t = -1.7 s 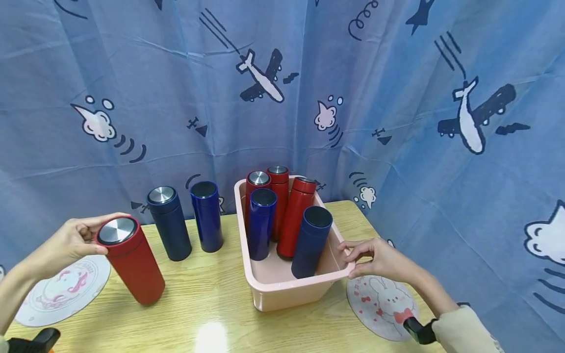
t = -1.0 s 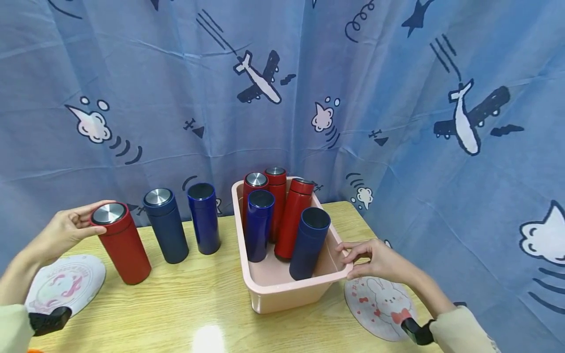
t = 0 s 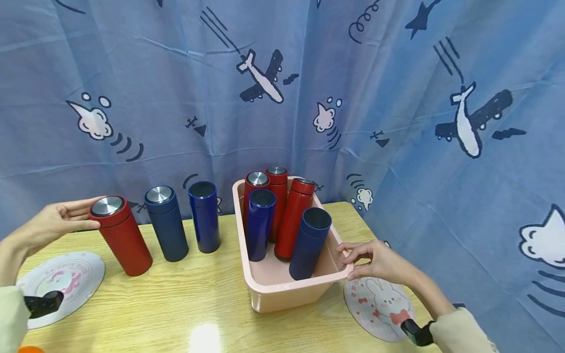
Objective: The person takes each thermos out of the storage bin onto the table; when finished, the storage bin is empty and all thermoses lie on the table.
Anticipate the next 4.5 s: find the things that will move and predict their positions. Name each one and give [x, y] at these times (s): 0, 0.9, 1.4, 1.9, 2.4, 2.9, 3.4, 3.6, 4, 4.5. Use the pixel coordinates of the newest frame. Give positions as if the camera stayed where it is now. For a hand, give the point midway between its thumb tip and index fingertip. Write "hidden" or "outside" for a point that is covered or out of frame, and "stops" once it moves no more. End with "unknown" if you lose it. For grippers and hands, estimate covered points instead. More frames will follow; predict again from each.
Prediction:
left hand: [113, 210] [88, 203] [138, 213] [201, 215] [241, 220] [256, 205] [262, 198] [263, 198] [266, 197] [271, 201]

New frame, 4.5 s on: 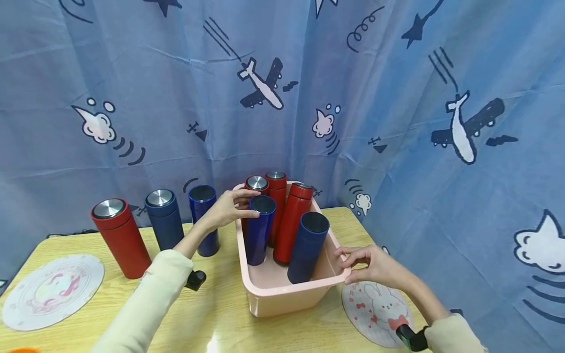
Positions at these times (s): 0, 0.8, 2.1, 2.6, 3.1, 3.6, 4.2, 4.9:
glossy blue thermos: [259, 230] [257, 233] [257, 235] [257, 229] [258, 222] [253, 206] [233, 206] [202, 220]
left hand: [270, 205] [272, 212] [271, 208] [270, 197] [270, 185] [258, 163] [239, 161] [209, 178]

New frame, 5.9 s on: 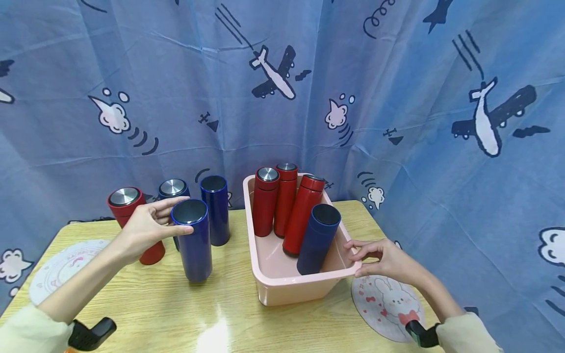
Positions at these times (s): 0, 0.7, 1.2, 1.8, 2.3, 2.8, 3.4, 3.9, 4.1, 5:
glossy blue thermos: [193, 241] [201, 244] [211, 240] [218, 237] [222, 236] [224, 236] [222, 235] [223, 228] stops
left hand: [202, 211] [209, 216] [216, 214] [225, 211] [229, 212] [228, 213] [224, 211] [213, 203] [202, 201] [214, 222]

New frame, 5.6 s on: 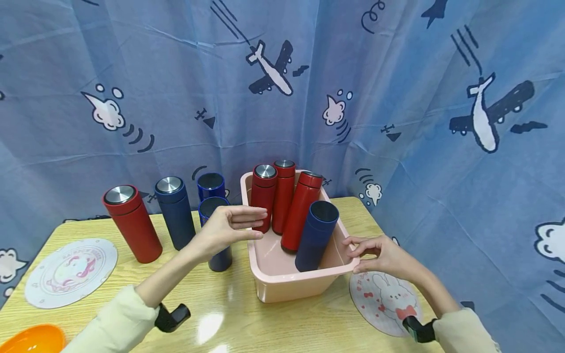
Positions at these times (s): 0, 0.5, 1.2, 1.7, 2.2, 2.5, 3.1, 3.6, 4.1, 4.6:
matte navy thermos with black lid: [317, 236] [317, 236] [317, 236] [317, 237] [317, 237] [317, 238] [314, 239] [310, 238] [304, 236] [292, 233]
left hand: [274, 222] [314, 206] [326, 202] [324, 211] [330, 213] [330, 215] [331, 216] [327, 213] [321, 210] [309, 205]

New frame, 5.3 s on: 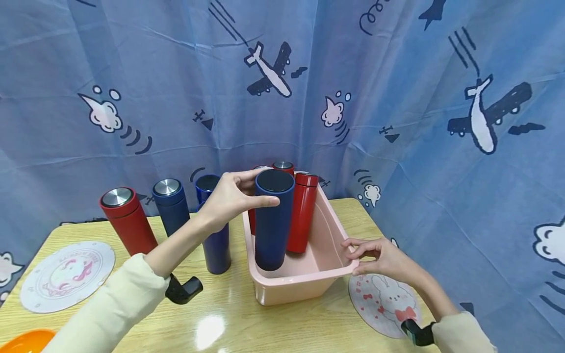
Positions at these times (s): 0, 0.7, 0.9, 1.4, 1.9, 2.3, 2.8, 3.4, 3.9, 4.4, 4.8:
matte navy thermos with black lid: [273, 221] [252, 208] [237, 213] [204, 227] [184, 241] [174, 251] [173, 259] [177, 252] [180, 245] stops
left hand: [287, 185] [256, 161] [241, 166] [206, 186] [182, 205] [173, 220] [174, 229] [175, 222] [178, 215] stops

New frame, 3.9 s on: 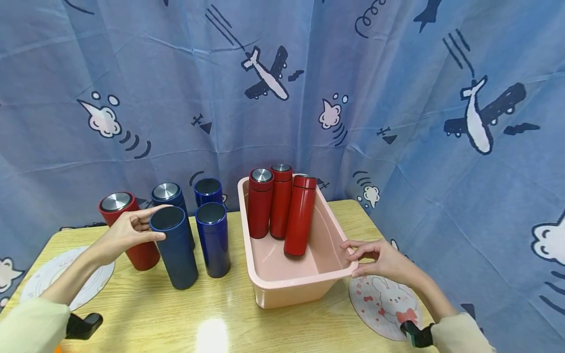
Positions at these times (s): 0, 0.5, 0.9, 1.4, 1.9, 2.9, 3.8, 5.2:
left hand: [176, 219] [178, 217] [176, 218] [173, 219] [157, 230] [196, 228] [274, 202] [285, 158]

